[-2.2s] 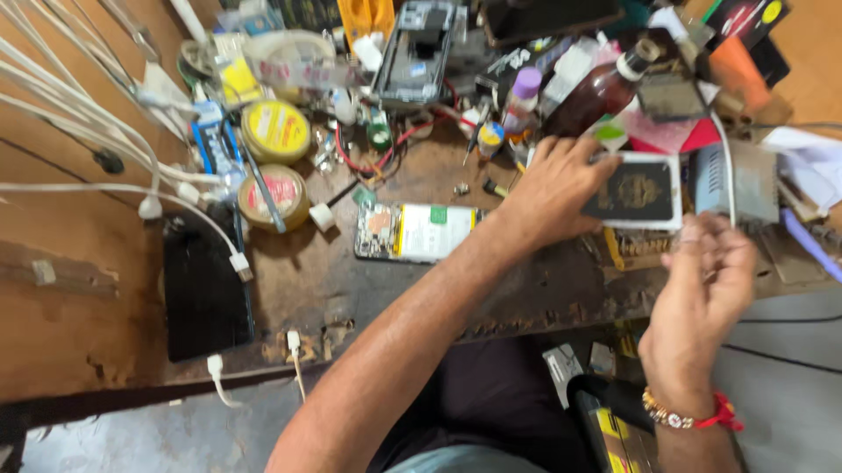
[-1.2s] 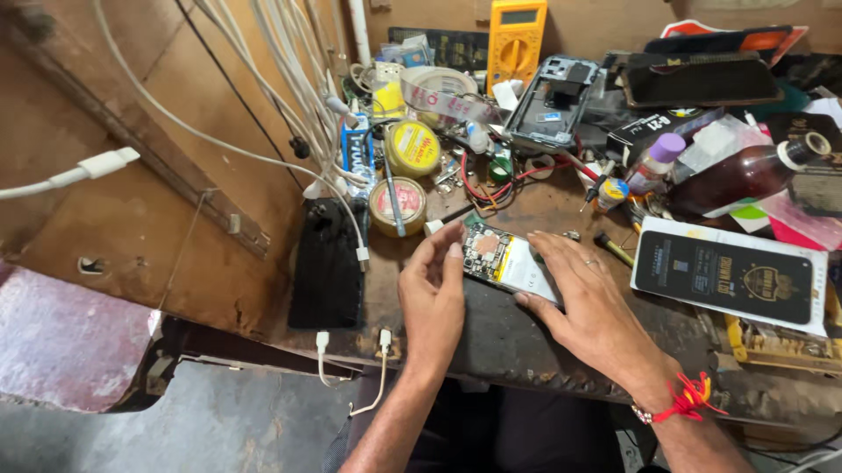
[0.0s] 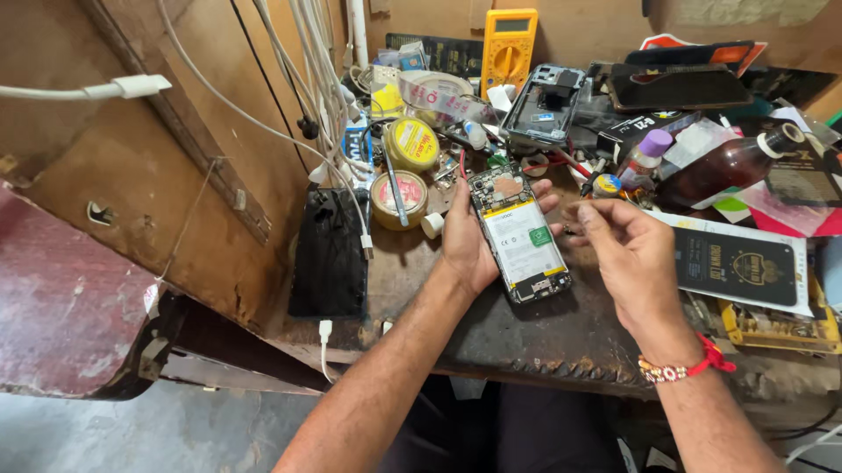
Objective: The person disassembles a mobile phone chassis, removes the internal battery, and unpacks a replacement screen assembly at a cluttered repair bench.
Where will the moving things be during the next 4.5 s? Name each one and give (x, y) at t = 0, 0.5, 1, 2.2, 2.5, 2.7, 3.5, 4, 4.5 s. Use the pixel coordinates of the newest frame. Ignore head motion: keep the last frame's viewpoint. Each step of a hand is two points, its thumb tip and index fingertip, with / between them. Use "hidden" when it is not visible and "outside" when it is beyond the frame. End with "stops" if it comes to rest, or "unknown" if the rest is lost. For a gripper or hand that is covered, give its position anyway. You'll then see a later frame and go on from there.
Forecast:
opened phone chassis: (518, 235) (520, 227) (523, 228) (526, 255) (530, 255) (533, 255) (531, 255) (526, 248) (517, 245)
white phone battery with yellow edges: (522, 242) (523, 234) (526, 237) (528, 262) (532, 261) (546, 227) (565, 218) (557, 214) (607, 218)
left hand: (454, 173)/(532, 172) (461, 168)/(529, 166) (464, 165)/(533, 165) (472, 170)/(545, 189) (482, 176)/(543, 188) (482, 172)/(539, 179) (484, 172)/(539, 182) (480, 170)/(532, 174) (468, 164)/(535, 177)
right hand: (581, 213)/(572, 209) (541, 243)/(549, 223) (565, 225)/(557, 207) (556, 248)/(566, 251) (563, 242)/(574, 246) (578, 220)/(589, 226) (600, 206)/(604, 210) (576, 211)/(588, 193) (640, 215)/(641, 200)

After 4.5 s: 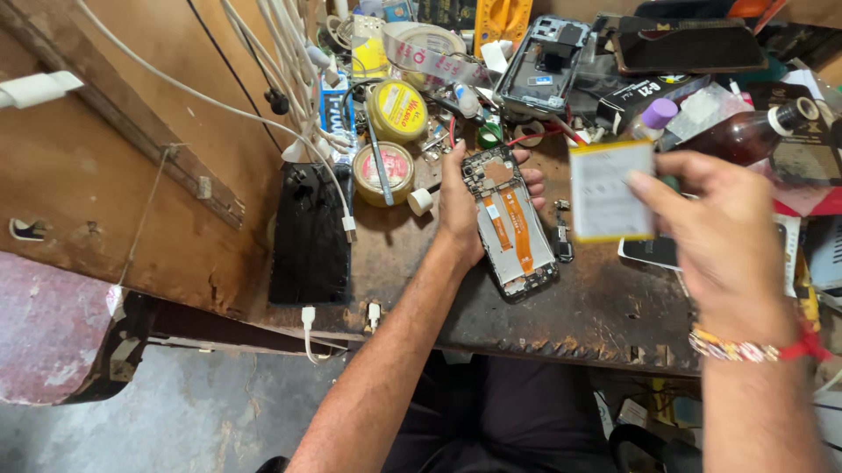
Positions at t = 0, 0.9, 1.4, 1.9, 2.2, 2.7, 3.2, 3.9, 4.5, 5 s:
opened phone chassis: (509, 223) (509, 218) (495, 220) (482, 200) (486, 204) (497, 211) (496, 203) stops
white phone battery with yellow edges: (612, 192) (634, 248) (612, 246) (584, 244) stops
small black speaker module: (563, 244) (563, 244) (556, 227) (579, 219) (572, 243) (587, 249) (545, 253) (530, 258) (533, 251) (541, 249)
left hand: (457, 143)/(526, 152) (453, 138)/(526, 141) (434, 142)/(502, 141) (411, 133)/(482, 125) (416, 132)/(490, 127) (432, 138)/(504, 136) (429, 128)/(503, 125) (436, 125)/(510, 122) (431, 129)/(502, 120) (422, 137)/(493, 120)
right hand: (637, 185)/(637, 170) (645, 225)/(666, 210) (552, 238)/(576, 235) (571, 224)/(582, 199) (569, 241)/(576, 212) (596, 248)/(601, 233) (566, 246)/(566, 235) (545, 251)/(552, 240) (556, 244)/(578, 226) (525, 246)/(550, 229)

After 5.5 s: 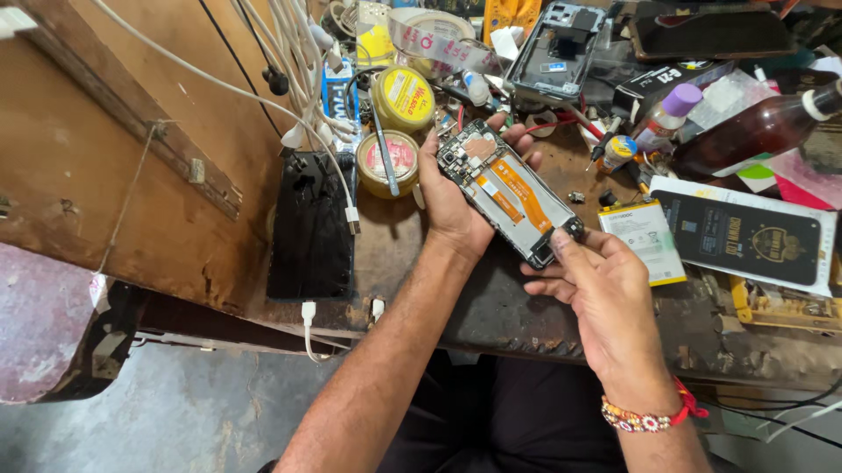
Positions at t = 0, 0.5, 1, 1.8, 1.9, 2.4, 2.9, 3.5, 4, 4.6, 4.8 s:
opened phone chassis: (509, 194) (532, 183) (514, 249) (513, 253) (509, 252) (504, 262) (504, 263) (512, 263) stops
small black speaker module: (554, 244) (607, 172) (542, 190) (531, 189) (530, 189) (530, 200) (527, 201) (535, 202) (534, 202) (534, 207) (526, 202)
left hand: (432, 133)/(501, 117) (404, 132)/(479, 141) (504, 211)/(513, 204) (502, 218)/(513, 207) (498, 216)/(509, 204) (508, 192)/(515, 183) (510, 191)/(512, 185) (508, 210)/(514, 180) (510, 215)/(518, 183) stops
right hand: (557, 240)/(558, 233) (606, 181)/(594, 165) (557, 198)/(543, 184) (528, 196)/(530, 178) (531, 194)/(531, 175) (543, 201)/(534, 194) (541, 204)/(534, 196) (534, 210)/(542, 190) (539, 211)/(551, 199) (539, 217)/(541, 191) (538, 219)/(520, 201)

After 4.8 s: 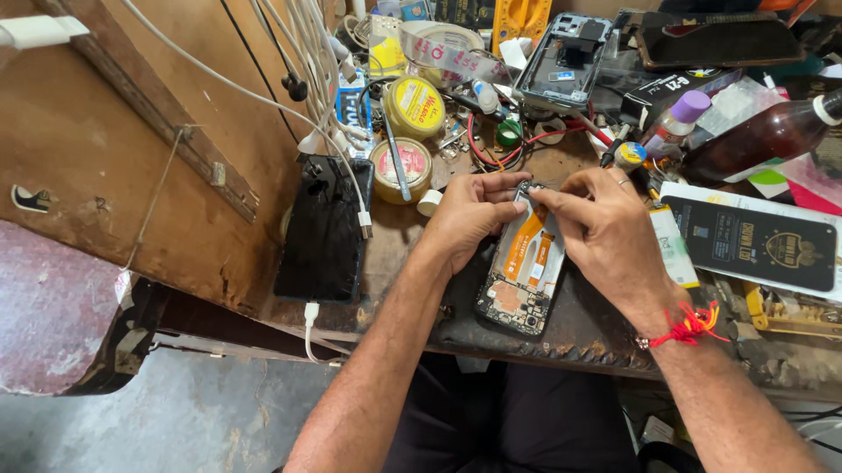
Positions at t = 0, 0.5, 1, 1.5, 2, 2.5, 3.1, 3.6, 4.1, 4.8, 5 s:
opened phone chassis: (526, 259) (528, 259) (530, 260) (530, 255) (528, 256) (525, 258) (520, 257) (523, 238) (540, 221) (551, 247) (545, 231)
small black speaker module: (542, 193) (549, 192) (545, 193) (551, 189) (554, 192) (554, 194) (547, 195) (543, 170) (486, 167) (542, 305) hidden
left hand: (524, 208)/(530, 176) (525, 205)/(533, 175) (527, 186)/(532, 176) (527, 180)/(531, 169) (534, 183)/(531, 174) (537, 189)/(532, 168) (536, 189)/(529, 161) (521, 169)/(513, 142) (477, 159)/(484, 152) (531, 280)/(526, 260) (557, 269)/(534, 253)
right hand: (555, 210)/(536, 191) (561, 213)/(538, 191) (572, 199)/(558, 175) (575, 188)/(566, 186) (576, 194)/(568, 192) (593, 191)/(574, 190) (572, 194)/(563, 190) (575, 234)/(564, 222) (608, 223)/(598, 214) (625, 206)/(632, 197) (556, 233)/(587, 209)

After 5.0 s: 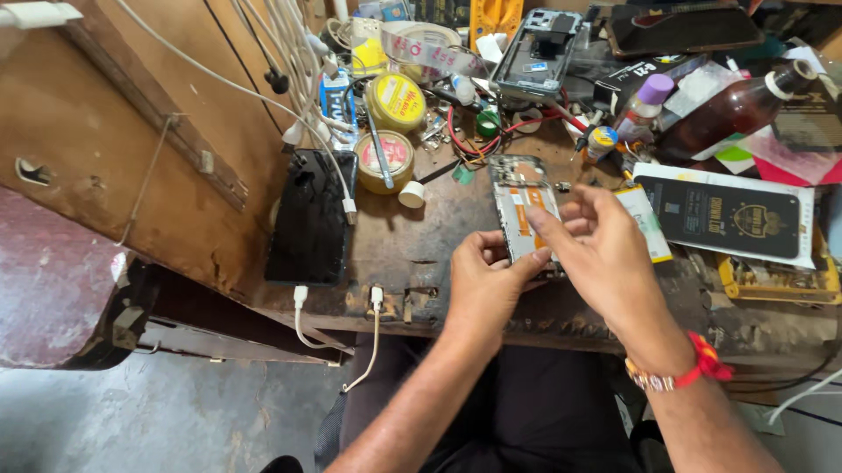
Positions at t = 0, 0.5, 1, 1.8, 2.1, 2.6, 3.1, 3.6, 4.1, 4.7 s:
opened phone chassis: (529, 217) (532, 199) (515, 239) (522, 229) (520, 227) (521, 220) (523, 220) (521, 213) stops
white phone battery with yellow edges: (639, 227) (639, 227) (639, 227) (639, 227) (639, 227) (625, 229) (633, 229) (510, 200) (496, 196) (499, 197)
small black speaker module: hidden hidden hidden hidden (565, 261) (566, 247) (569, 248) (572, 244) stops
left hand: (543, 253)/(520, 239) (530, 248)/(510, 216) (464, 142)/(461, 157) (474, 228)/(466, 176) (477, 229)/(465, 176) (466, 219)/(460, 175) (468, 215)/(462, 175) (467, 213)/(465, 169) stops
right hand: (539, 217)/(567, 193) (522, 219)/(580, 170) (514, 271)/(559, 193) (527, 230)/(542, 196) (551, 197)/(549, 190) (594, 269)/(659, 221) (620, 259)/(684, 216) (548, 250)/(596, 169) (540, 246)/(585, 170) (543, 250)/(583, 175)

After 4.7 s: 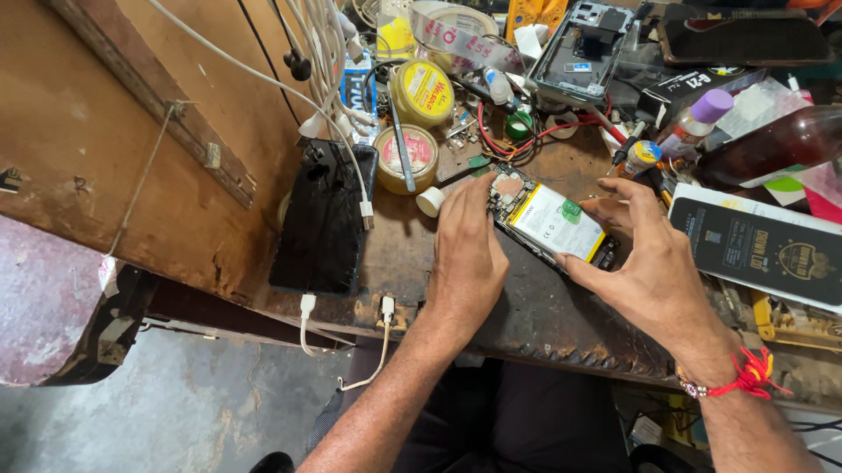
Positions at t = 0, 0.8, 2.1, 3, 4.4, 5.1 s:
white phone battery with yellow edges: (556, 225) (554, 230) (564, 228) (578, 232) (556, 245) (538, 231)
left hand: (485, 218)/(490, 174) (479, 223)/(484, 174) (487, 218)/(478, 170) (496, 223)/(483, 172) stops
right hand: (565, 259)/(611, 180) (552, 262)/(593, 188) (569, 268)/(632, 213) (586, 248)/(625, 203) (541, 191)/(523, 178) (543, 186)/(525, 167)

